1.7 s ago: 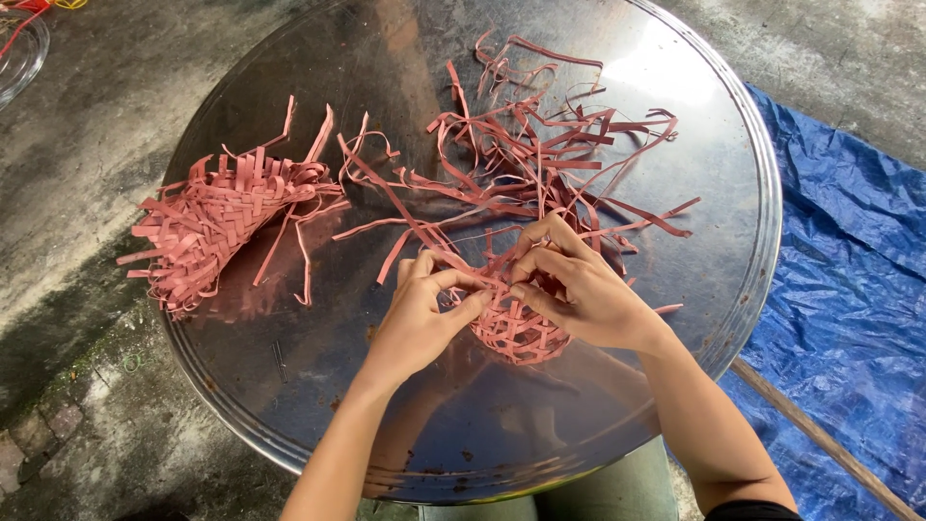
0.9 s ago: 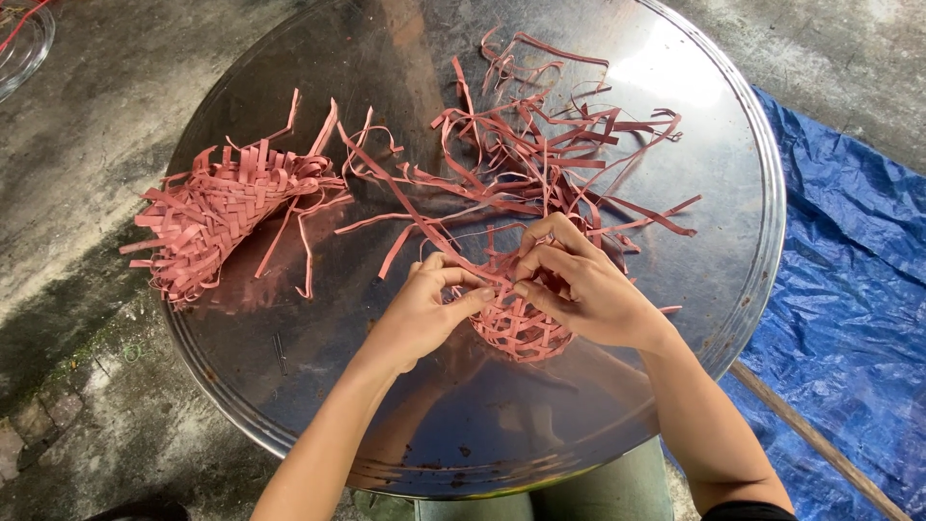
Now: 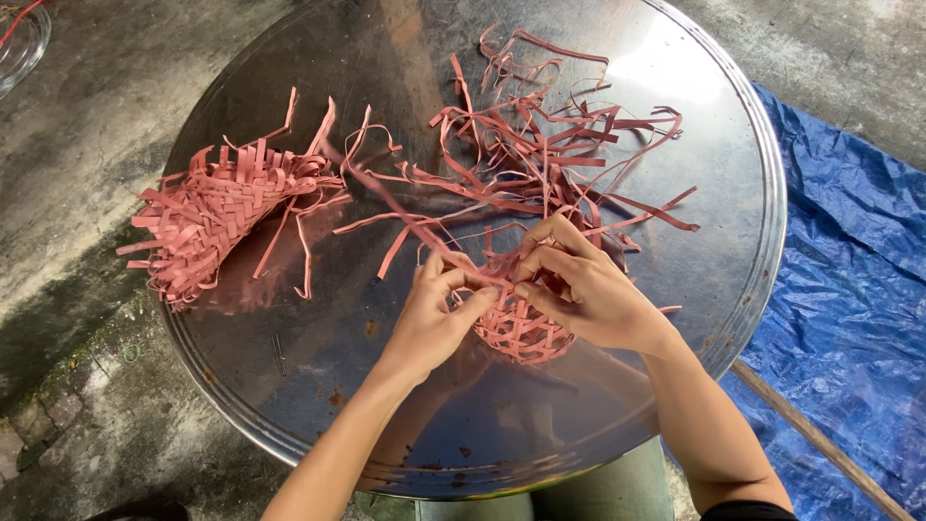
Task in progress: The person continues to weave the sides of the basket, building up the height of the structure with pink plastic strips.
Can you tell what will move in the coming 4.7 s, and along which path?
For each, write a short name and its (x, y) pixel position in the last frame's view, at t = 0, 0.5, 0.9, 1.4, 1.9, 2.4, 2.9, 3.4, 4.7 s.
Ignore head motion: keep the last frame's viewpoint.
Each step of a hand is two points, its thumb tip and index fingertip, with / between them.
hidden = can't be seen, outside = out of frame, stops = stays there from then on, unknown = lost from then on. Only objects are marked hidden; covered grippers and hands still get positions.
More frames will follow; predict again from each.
pink open-weave basket in progress: (522, 314) (523, 314) (527, 310) (532, 313) (529, 313) (513, 311) (509, 304) (506, 301) (513, 318)
left hand: (496, 294)/(496, 300) (494, 296)/(493, 301) (501, 320)/(502, 296) (486, 314)/(501, 300) (487, 311)/(494, 299) (514, 330)/(491, 270) (506, 302)/(497, 277) (500, 300)/(496, 276) (470, 300)/(476, 296)
right hand: (519, 288)/(522, 281) (520, 291)/(523, 284) (523, 285)/(526, 281) (523, 286)/(525, 282) (521, 283)/(523, 279) (538, 267)/(534, 272) (532, 270)/(524, 273) (520, 273)/(515, 271) (517, 283)/(522, 277)

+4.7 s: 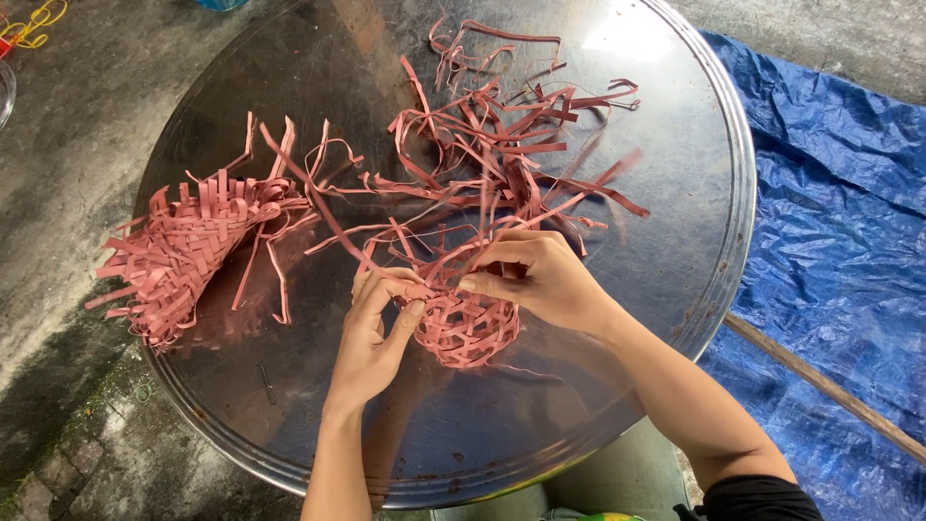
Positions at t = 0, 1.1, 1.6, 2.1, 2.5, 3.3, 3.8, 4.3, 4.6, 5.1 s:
pink open-weave basket in progress: (466, 316) (458, 319) (459, 316) (454, 328) (450, 310) (443, 300) (457, 302) (465, 307) stops
left hand: (422, 303)/(429, 298) (437, 303)/(362, 247) (432, 302)/(366, 245) (453, 320)/(386, 259) (460, 368)/(416, 274) (458, 347)/(416, 276) (477, 341)/(457, 290) (478, 346)/(453, 284) (483, 353)/(447, 279) (497, 349)/(456, 290)
right hand: (462, 281)/(469, 273) (487, 273)/(471, 276) (483, 269)/(474, 263) (463, 304)/(455, 292) (480, 282)/(477, 269) (496, 266)/(491, 245) (454, 276)/(492, 253) (479, 266)/(487, 230) (477, 276)/(478, 257) (487, 258)/(503, 245)

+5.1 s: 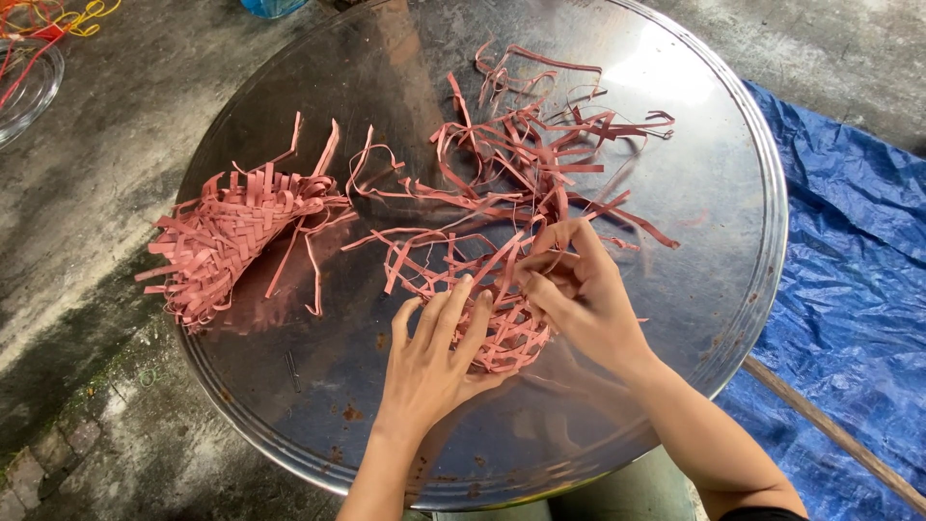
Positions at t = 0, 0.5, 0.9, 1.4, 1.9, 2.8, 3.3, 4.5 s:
pink open-weave basket in progress: (501, 321) (496, 324) (497, 326) (492, 327) (492, 326) (497, 303) (496, 302) (507, 308)
left hand: (518, 364)/(486, 302) (505, 370)/(481, 290) (505, 378)/(483, 293) (511, 378)/(480, 292) (469, 369)/(485, 289) (462, 313)/(458, 312) (465, 311)/(475, 303) (480, 289)/(501, 277)
right hand: (523, 273)/(540, 262) (508, 302)/(500, 274) (510, 298)/(489, 298) (510, 311)/(486, 310) (505, 306)/(499, 298) (508, 286)/(500, 279) (508, 283)/(498, 272) (502, 284)/(499, 236)

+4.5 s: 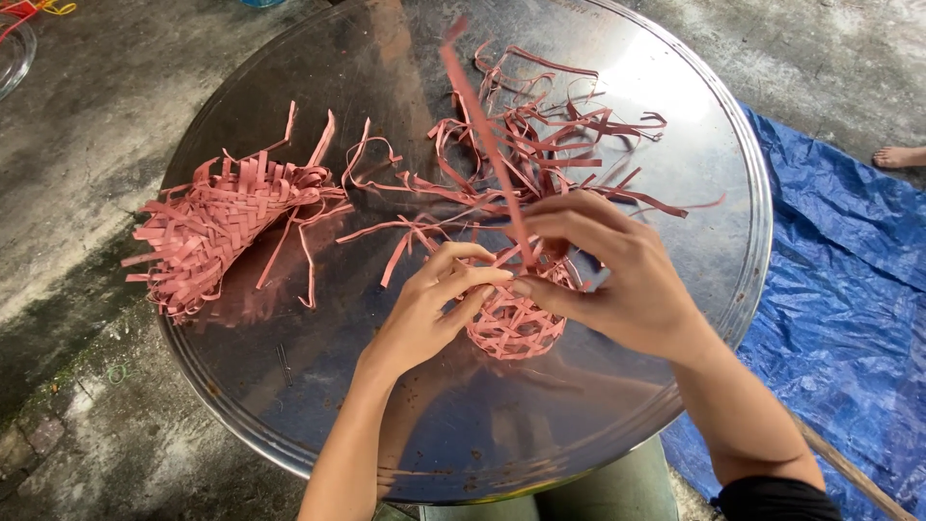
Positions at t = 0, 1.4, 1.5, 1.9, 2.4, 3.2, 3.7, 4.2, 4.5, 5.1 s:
pink open-weave basket in progress: (517, 308) (519, 327) (520, 328) (520, 327) (520, 326) (526, 330) stops
left hand: (485, 290)/(508, 278) (519, 382)/(523, 280) (515, 385)/(522, 280) (513, 384)/(522, 278) (511, 383)/(522, 277) (512, 388)/(520, 285) (515, 389)/(521, 290) (519, 386)/(520, 287) (513, 388)/(524, 289) (515, 391)/(526, 292)
right hand: (516, 284)/(514, 236) (543, 313)/(535, 301) (544, 316)/(541, 312) (566, 276)/(563, 303) (556, 301)/(565, 308) (544, 274)/(546, 292) (554, 268)/(569, 304) (539, 284)/(545, 303) (556, 273)/(569, 286) (536, 276)/(547, 276)

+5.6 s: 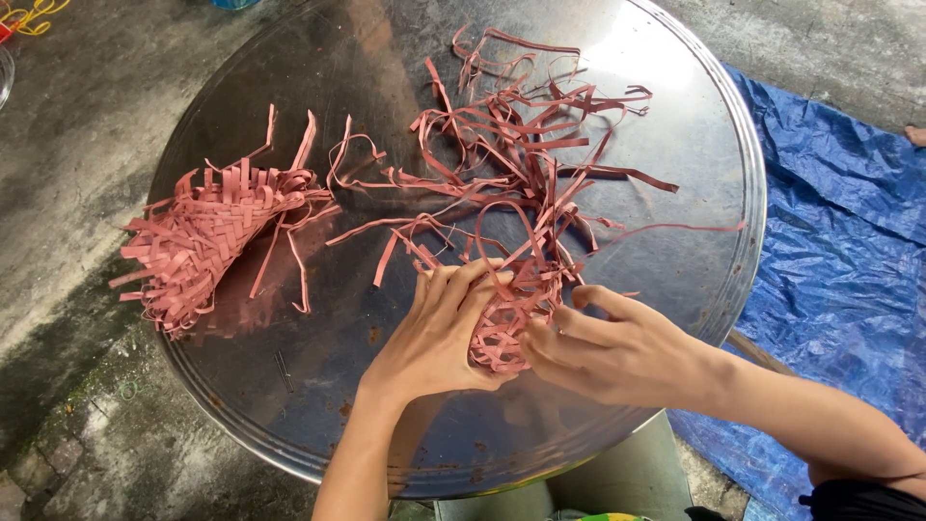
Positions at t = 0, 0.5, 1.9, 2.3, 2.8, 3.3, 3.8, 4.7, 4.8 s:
pink open-weave basket in progress: (514, 318) (524, 321) (523, 330) (525, 334) (530, 338) (532, 336) (527, 336) (519, 331) (517, 332)
left hand: (501, 377)/(508, 282) (511, 379)/(507, 286) (515, 383)/(505, 283) (513, 391)/(510, 286) (515, 388)/(511, 292) (517, 387)/(516, 291) (514, 389)/(512, 290) (507, 386)/(502, 288) (496, 376)/(497, 290)
right hand: (532, 355)/(540, 354) (543, 411)/(516, 384) (548, 316)/(539, 287) (554, 301)/(525, 284) (549, 314)/(538, 296) (554, 293)/(560, 301) (537, 288)/(541, 301) stops

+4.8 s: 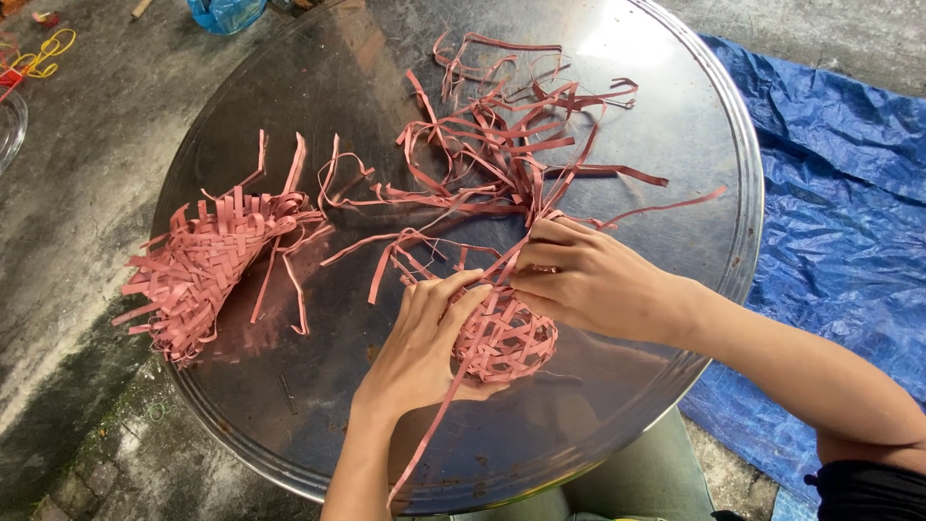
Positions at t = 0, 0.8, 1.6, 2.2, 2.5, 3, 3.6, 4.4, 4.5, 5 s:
pink open-weave basket in progress: (503, 331) (507, 329) (502, 322) (499, 319) (497, 317) (494, 314) (495, 296) (524, 293) (526, 293) (536, 302)
left hand: (490, 376)/(482, 291) (494, 372)/(485, 289) (496, 379)/(490, 283) (498, 375)/(488, 279) (498, 368)/(488, 279) (503, 360)/(481, 272) (435, 311)/(427, 278) (492, 331)/(467, 263) (491, 328)/(474, 265) (503, 350)/(497, 281)
right hand: (513, 293)/(530, 297) (499, 296)/(515, 296) (503, 287)/(507, 291) (512, 280)/(512, 277) (517, 282)/(520, 286) (493, 297)/(507, 296) (516, 279)/(522, 270) (556, 252)/(554, 250) (558, 254)/(555, 253) (555, 273)/(560, 269)

